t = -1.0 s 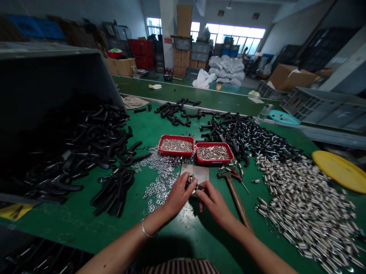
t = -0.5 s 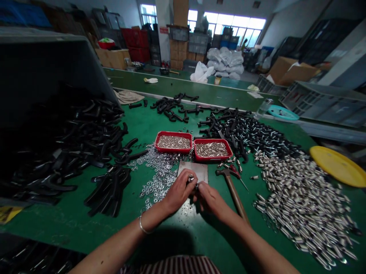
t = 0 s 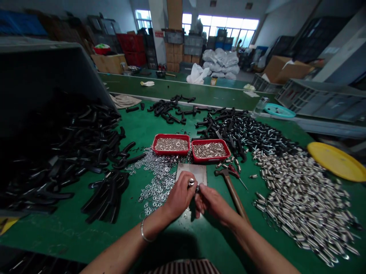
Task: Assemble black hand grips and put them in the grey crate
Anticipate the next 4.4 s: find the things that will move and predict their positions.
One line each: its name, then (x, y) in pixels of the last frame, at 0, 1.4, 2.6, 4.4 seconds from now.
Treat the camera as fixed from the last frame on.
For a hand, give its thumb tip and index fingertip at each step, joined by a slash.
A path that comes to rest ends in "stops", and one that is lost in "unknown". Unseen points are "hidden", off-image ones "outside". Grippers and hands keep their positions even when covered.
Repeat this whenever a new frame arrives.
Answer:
black grip handle with spring: (192, 186) hidden (192, 178) (209, 195)
left hand: (194, 180)/(194, 182) (217, 162)/(216, 163) (199, 177)/(197, 169) unknown
right hand: (200, 187)/(196, 196) (227, 187)/(220, 190) (230, 196)/(231, 198) (216, 178)/(212, 183)

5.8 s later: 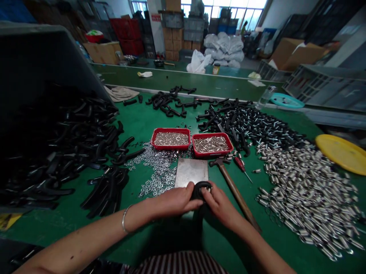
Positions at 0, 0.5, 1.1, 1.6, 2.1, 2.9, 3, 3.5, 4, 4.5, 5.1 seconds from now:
claw hammer with wooden handle: (233, 189) (233, 189) (233, 189) (233, 189) (233, 189) (230, 180) (222, 179) (218, 188) (228, 210) stops
red-handled screwdriver: (242, 167) (242, 167) (242, 167) (242, 167) (242, 167) (242, 167) (242, 167) (242, 167) (241, 165) (225, 161) (207, 160)
black grip handle with spring: (200, 199) (189, 177) (189, 177) (188, 185) (186, 185) (191, 184) (191, 184) (192, 185) (193, 188) (190, 180) (190, 180)
black grip handle with hooked end: (200, 186) (192, 165) (192, 165) (190, 169) (188, 169) (194, 169) (194, 170) (192, 171) (201, 179) stops
left hand: (201, 202)/(195, 194) (197, 148)/(196, 149) (199, 148)/(198, 149) (184, 176)/(184, 177) (182, 171)/(182, 173) (193, 175)/(192, 177) (194, 178)/(194, 178) (191, 184)/(189, 165) (189, 180)/(187, 170) (192, 178)/(190, 169) (192, 180)/(190, 169)
right hand: (201, 188)/(198, 188) (208, 146)/(210, 147) (206, 143)/(205, 144) (205, 166)/(206, 172) (200, 167)/(201, 169) (228, 183)/(228, 179) (226, 187)/(223, 179) (219, 194)/(216, 190) (240, 169)/(242, 168) (221, 159)/(222, 160) (203, 160)/(204, 160)

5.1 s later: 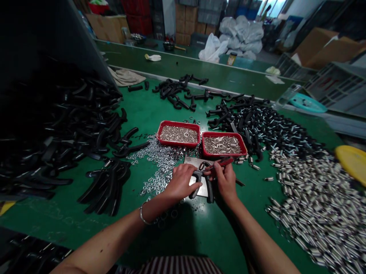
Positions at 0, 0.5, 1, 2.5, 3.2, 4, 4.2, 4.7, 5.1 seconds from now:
claw hammer with wooden handle: (236, 222) (236, 222) (236, 222) (236, 222) (236, 222) (239, 219) (251, 218) (233, 196) (243, 203)
red-handled screwdriver: (220, 164) (216, 163) (244, 175) hidden (246, 182) stops
left hand: (200, 184)/(198, 171) (200, 183)/(199, 172) (171, 134)/(172, 135) (204, 175)/(200, 175) (200, 169)/(200, 171) (171, 131)/(172, 132) (174, 131)/(174, 131) (197, 154)/(198, 156) (204, 160)/(204, 162)
right hand: (216, 164)/(216, 164) (214, 163)/(212, 165) (239, 164)/(238, 164) (222, 175)/(222, 172) (206, 175)/(205, 177) (235, 209)/(244, 214) (245, 210)/(242, 214) (228, 199)/(228, 199) (235, 201)/(231, 201)

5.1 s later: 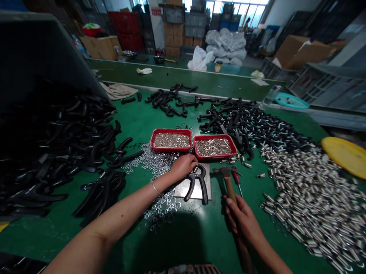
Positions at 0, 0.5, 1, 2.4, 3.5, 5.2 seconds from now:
claw hammer with wooden handle: (233, 200) (234, 198) (220, 177) (219, 211) (221, 215) (221, 215)
steel coil spring: hidden hidden hidden hidden (220, 186) (221, 177)
left hand: (197, 163)/(197, 164) (198, 165)/(198, 166) (198, 188)/(198, 183) (71, 203)/(74, 200) (140, 171)/(143, 172) (118, 148)/(118, 150)
right hand: (227, 200)/(225, 200) (228, 198)/(225, 193) (220, 177)/(220, 180) (224, 218)/(221, 206) (226, 182)/(226, 180) (216, 182)/(216, 176)

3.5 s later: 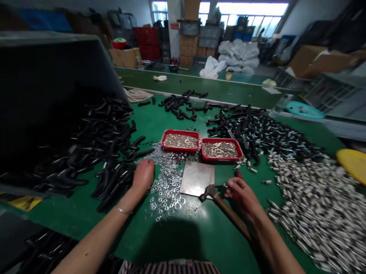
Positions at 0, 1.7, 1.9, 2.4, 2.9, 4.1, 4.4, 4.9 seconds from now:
claw hammer with wooden handle: (229, 214) (229, 214) (229, 214) (229, 214) (229, 214) (230, 211) (251, 204) (251, 204)
black grip handle with socket: hidden (135, 139) (138, 139) (198, 167) (218, 206) (178, 179) (183, 176) (182, 174)
steel coil spring: (225, 186) (226, 177) (220, 180) (218, 171) (222, 184) (177, 160) (182, 163) (179, 162)
left hand: (152, 166)/(154, 167) (136, 143)/(137, 145) (137, 140)/(134, 141) (192, 165)/(190, 160) (220, 216)/(223, 207) (183, 165)/(184, 167) (187, 165)/(186, 170) (185, 163)/(188, 166)
right hand: (231, 182)/(231, 181) (221, 181)/(222, 176) (216, 181)/(218, 178) (225, 168)/(225, 169) (223, 184)/(224, 181) (217, 192)/(214, 183) (205, 165)/(204, 164) (197, 172)/(200, 174)

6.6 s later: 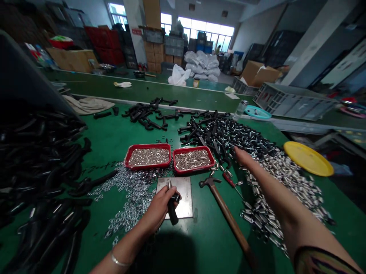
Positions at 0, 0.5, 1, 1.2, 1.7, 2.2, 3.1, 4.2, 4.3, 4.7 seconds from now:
black grip handle with socket: (173, 209) (170, 220) (176, 218) (178, 219) (174, 210) (173, 211) (177, 211) (168, 195) stops
steel coil spring: (169, 185) (165, 191) (167, 190) (169, 192) (168, 189) (169, 195) (176, 203) (183, 190) stops
adjusting screw with black knob: hidden hidden (198, 193) (184, 202) (181, 205) (177, 213) hidden hidden hidden hidden
left hand: (177, 186)/(177, 192) (173, 195)/(172, 200) (176, 193)/(175, 197) (177, 195)/(177, 198) (175, 194)/(176, 196) (174, 200)/(171, 204) (179, 203)/(179, 202) (186, 163)/(187, 165) (186, 164)/(187, 166) (188, 167)/(190, 163)
right hand: (236, 157)/(234, 152) (237, 161)/(235, 157) (201, 194)/(204, 183) (182, 206)/(185, 199) (182, 211)/(184, 210) (178, 210)/(178, 225) (181, 202)/(174, 218) (224, 214)/(218, 207) (225, 215)/(220, 204) (215, 202)/(213, 195)

